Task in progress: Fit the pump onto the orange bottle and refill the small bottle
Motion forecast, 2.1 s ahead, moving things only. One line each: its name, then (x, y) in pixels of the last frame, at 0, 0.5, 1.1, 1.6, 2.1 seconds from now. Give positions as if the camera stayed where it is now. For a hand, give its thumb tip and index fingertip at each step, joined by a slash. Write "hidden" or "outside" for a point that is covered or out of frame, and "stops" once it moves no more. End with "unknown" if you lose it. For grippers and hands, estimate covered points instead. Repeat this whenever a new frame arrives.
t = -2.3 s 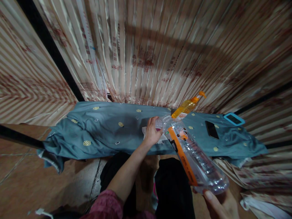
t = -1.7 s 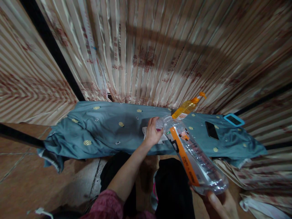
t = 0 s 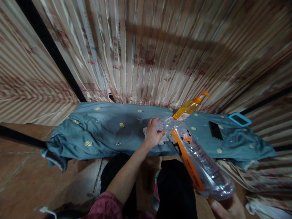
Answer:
right hand: (208, 193)/(211, 173) (207, 190)/(209, 174) (207, 188)/(212, 175) (205, 189)/(212, 174) (205, 187)/(213, 172)

